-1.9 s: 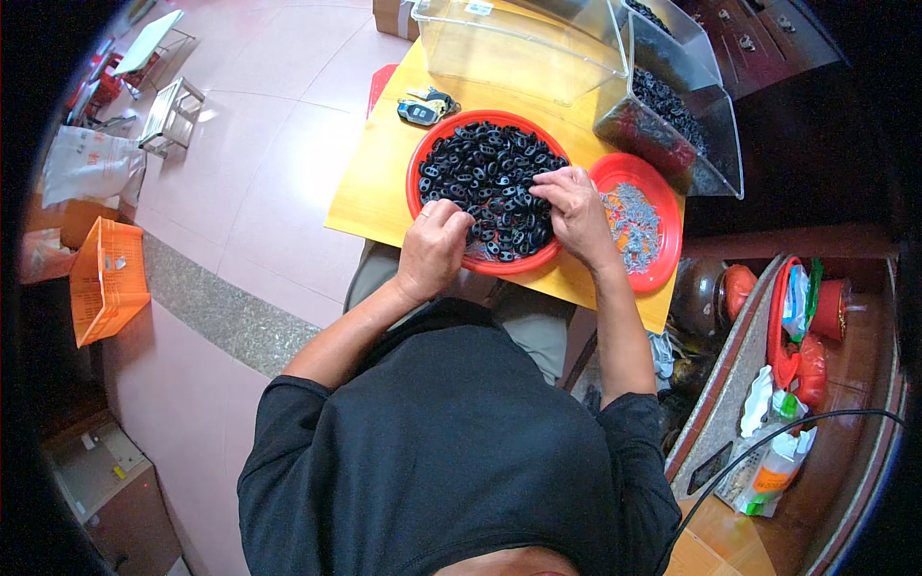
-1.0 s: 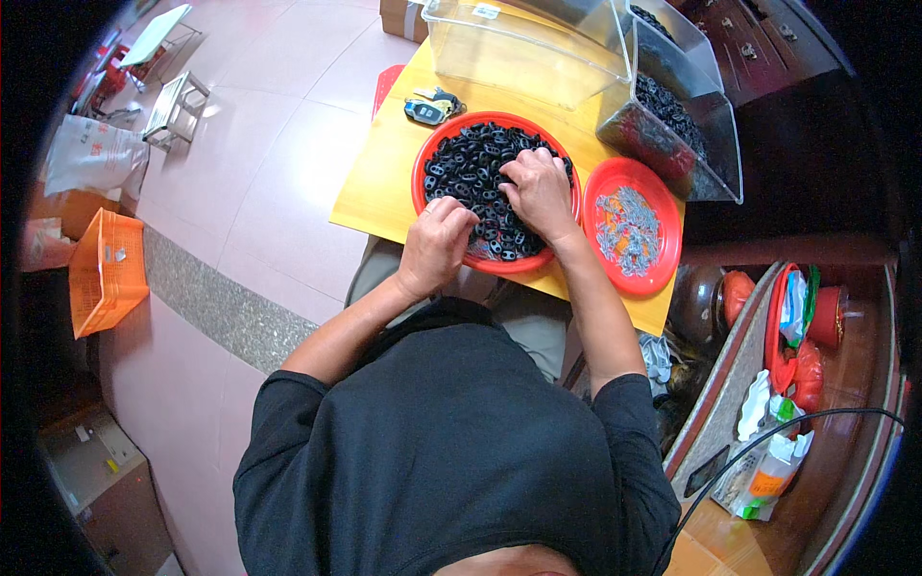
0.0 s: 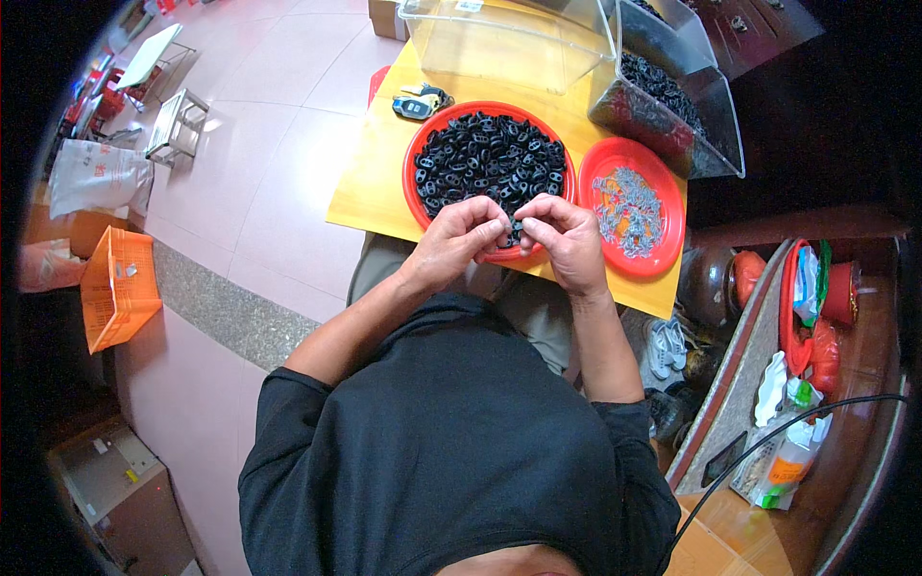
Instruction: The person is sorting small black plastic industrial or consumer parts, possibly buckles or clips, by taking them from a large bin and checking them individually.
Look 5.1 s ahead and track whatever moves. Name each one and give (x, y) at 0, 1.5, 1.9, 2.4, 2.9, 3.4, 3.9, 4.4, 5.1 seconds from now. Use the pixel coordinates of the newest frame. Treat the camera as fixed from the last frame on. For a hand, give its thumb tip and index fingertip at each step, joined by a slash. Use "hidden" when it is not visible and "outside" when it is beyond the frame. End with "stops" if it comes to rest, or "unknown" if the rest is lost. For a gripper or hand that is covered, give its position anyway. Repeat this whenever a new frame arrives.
small black plastic clip part: (516, 226) (515, 235) (555, 214) (555, 212) (533, 207) (525, 211) (527, 215) (518, 216) (514, 244)
small black plastic clip part: hidden hidden hidden hidden (506, 205) (506, 209) (511, 212) (512, 214) (511, 242)
left hand: (503, 220)/(505, 231) (506, 236)/(505, 238) (462, 184)/(458, 182) (486, 178)/(481, 179) (501, 203)/(502, 211) (499, 206)/(503, 214) (504, 211)/(508, 217) (506, 214)/(507, 224) (507, 243)/(498, 256)
right hand: (528, 219)/(520, 216) (520, 238)/(520, 229) (559, 215)/(559, 210) (561, 213)/(561, 208) (541, 206)/(540, 203) (534, 210)/(536, 207) (533, 213)/(535, 209) (526, 219)/(526, 206) (516, 251)/(511, 230)

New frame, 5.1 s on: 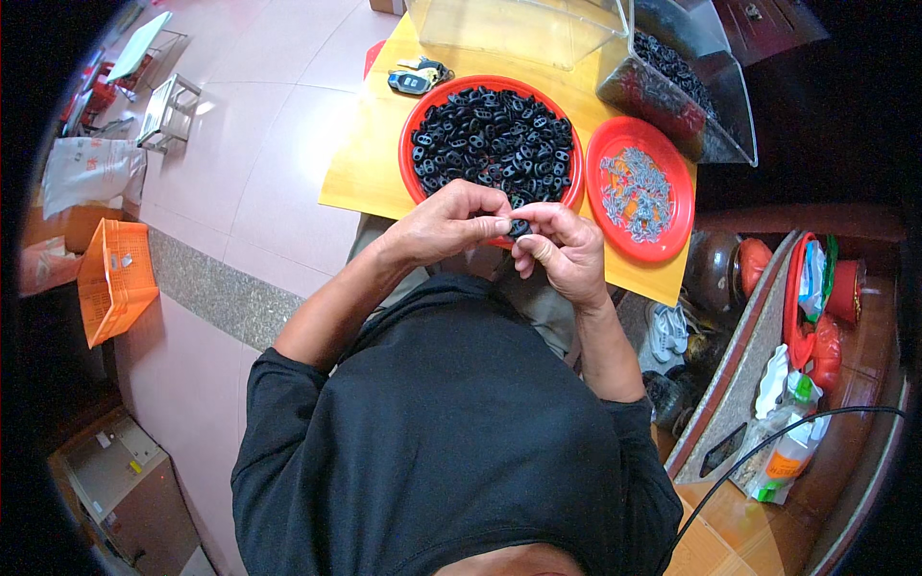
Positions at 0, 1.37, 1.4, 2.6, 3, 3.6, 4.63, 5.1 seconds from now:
small black plastic clip part: hidden hidden hidden hidden (507, 161) (566, 177) (537, 202) (523, 206)
left hand: (511, 227)/(502, 240) (491, 190)/(486, 187) (493, 188)/(488, 186) (468, 178)/(460, 176) (490, 174)/(481, 170) (475, 187)/(479, 172) (484, 202)/(478, 198) (475, 202)/(482, 191)
right hand: (521, 236)/(515, 213) (679, 86)/(689, 73) (653, 94)/(657, 81) (500, 187)/(508, 178) (516, 154)/(515, 157) (571, 179)/(571, 176) (545, 208)/(537, 194) (529, 211)/(526, 204)

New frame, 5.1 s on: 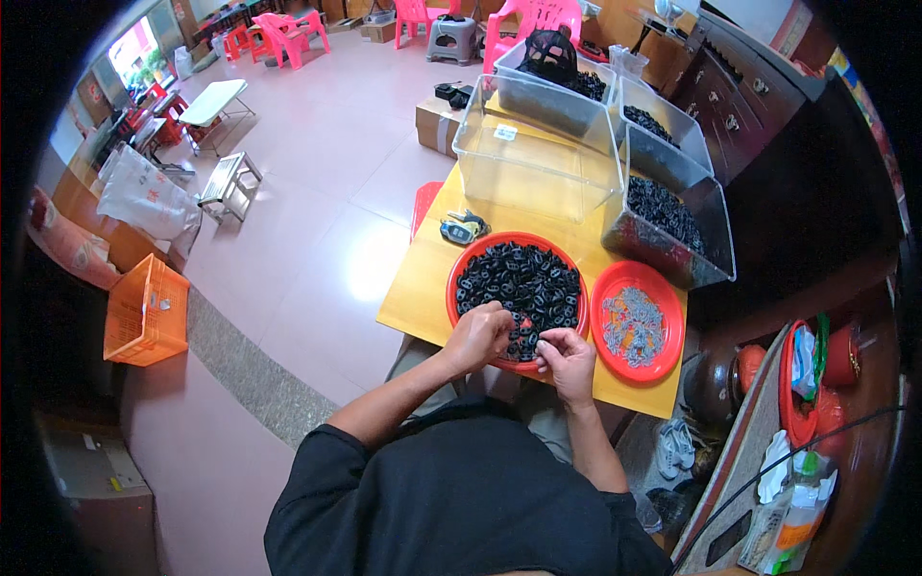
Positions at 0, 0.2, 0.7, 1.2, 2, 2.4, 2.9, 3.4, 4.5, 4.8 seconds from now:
small black plastic clip part: (539, 338) (543, 330) (534, 338) (535, 336) (561, 334) (563, 338) (554, 334) (540, 337) (532, 344) (529, 347)
small black plastic clip part: hidden hidden hidden hidden hidden hidden (518, 311) (521, 327) (528, 340) (528, 345)
left hand: (501, 334)/(508, 326) (516, 324)/(514, 325) (527, 326)/(522, 337) (529, 331)/(523, 343) (504, 314)/(503, 308) (497, 316)/(499, 299) (516, 322)/(512, 310) (515, 330)/(519, 325) (524, 341)/(522, 344) (524, 344)/(520, 347)
right hand: (543, 343)/(541, 337) (547, 333)/(545, 326) (538, 340)/(536, 331) (539, 339)/(540, 337) (562, 339)/(565, 328) (567, 342)/(570, 333) (560, 333)/(563, 327) (544, 338)/(546, 330) (537, 345)/(539, 341) (535, 354)/(531, 333)

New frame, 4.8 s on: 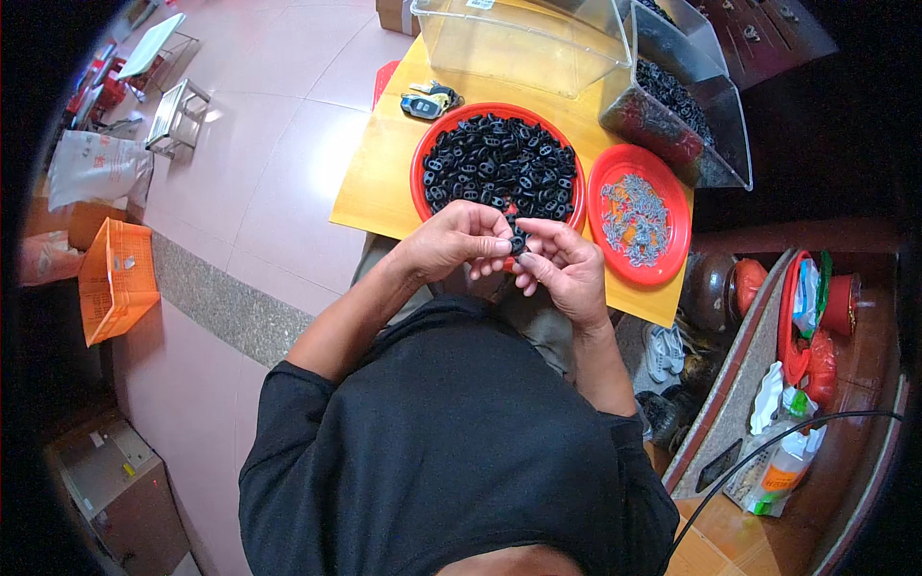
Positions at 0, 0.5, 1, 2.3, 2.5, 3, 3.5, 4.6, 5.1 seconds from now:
small black plastic clip part: (517, 245) (519, 259) (519, 265) hidden hidden hidden hidden hidden hidden
small black plastic clip part: (516, 242) (516, 258) (517, 265) hidden hidden hidden hidden hidden hidden
small black plastic clip part: hidden hidden hidden hidden hidden hidden (502, 212) (560, 220) (629, 242)
left hand: (511, 241)/(506, 244) (510, 252)/(510, 259) (512, 266)/(509, 270) (477, 197)/(477, 186) (473, 199)/(470, 189) (485, 201)/(478, 202) (497, 208)/(497, 217) (523, 216)/(525, 215) (607, 248)/(604, 247)
right hand: (525, 253)/(520, 227) (518, 266)/(512, 243) (517, 268)/(510, 252) (512, 205)/(515, 205) (512, 201)/(513, 202) (498, 206)/(500, 202) (588, 197)/(588, 193) (564, 227)/(561, 218) (633, 248)/(634, 241)

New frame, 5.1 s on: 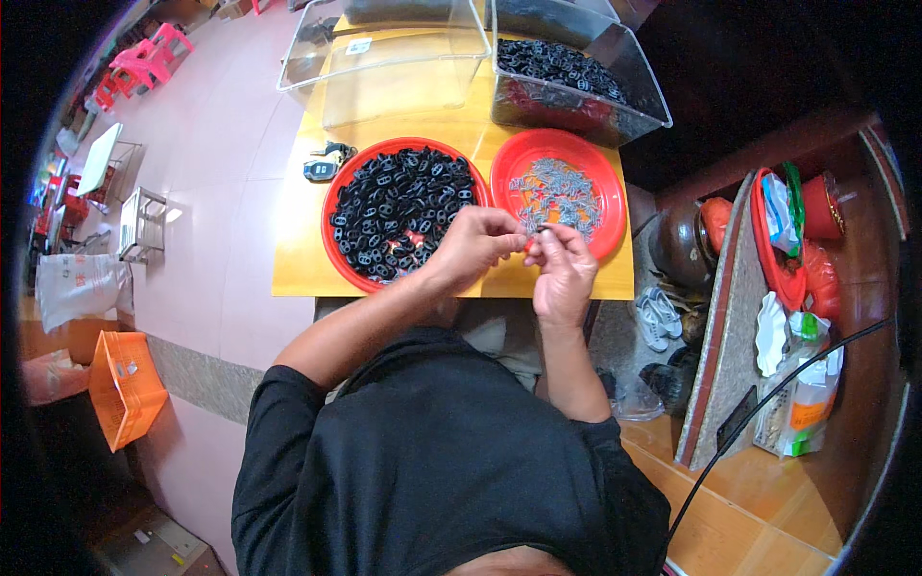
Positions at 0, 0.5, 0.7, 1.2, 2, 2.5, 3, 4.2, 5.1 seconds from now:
small black plastic clip part: (542, 229) (593, 248) (584, 249) (507, 245) (455, 253) (460, 256) (459, 260) (447, 271) (454, 274)
left hand: (523, 243)/(521, 242) (518, 195)/(513, 190) (520, 199)/(514, 192) (486, 250)/(491, 246) (448, 252)/(455, 261) (452, 256)/(458, 270) (453, 261)/(458, 272) (438, 267)/(433, 271) (440, 276)/(439, 283)
right hand: (548, 233)/(547, 226) (598, 254)/(598, 243) (588, 254)/(591, 250) (515, 255)/(519, 246) (473, 265)/(461, 255) (476, 270)/(465, 256) (479, 288)/(466, 265) (449, 275)/(455, 284) (460, 274)/(460, 278)

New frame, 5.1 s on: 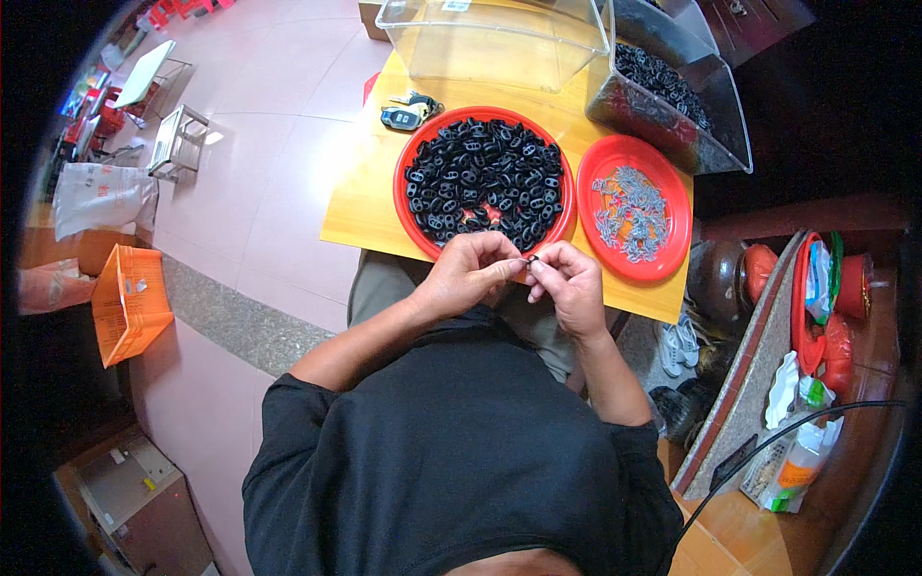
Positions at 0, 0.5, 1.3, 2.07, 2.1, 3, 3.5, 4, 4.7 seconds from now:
small black plastic clip part: (530, 261) (555, 253) (528, 238) (516, 226) (516, 226) (516, 245) (512, 244) (506, 256) (505, 271)
small black plastic clip part: hidden hidden (498, 228) (507, 230) (507, 230) (503, 237) (505, 239) (504, 255) (504, 271)
left hand: (516, 260)/(512, 266) (464, 177)/(467, 168) (488, 227)/(492, 223) (498, 234)/(503, 221) (498, 234)/(502, 220) (492, 238)/(495, 221) (497, 245)/(499, 233) (500, 259)/(494, 244) (503, 275)/(490, 245)
right hand: (535, 262)/(534, 266) (561, 255)/(559, 257) (531, 241)/(529, 244) (525, 229)/(519, 230) (525, 229)/(519, 230) (522, 245)/(526, 255) (516, 246)/(520, 255) (511, 269)/(509, 240) (512, 281)/(503, 259)

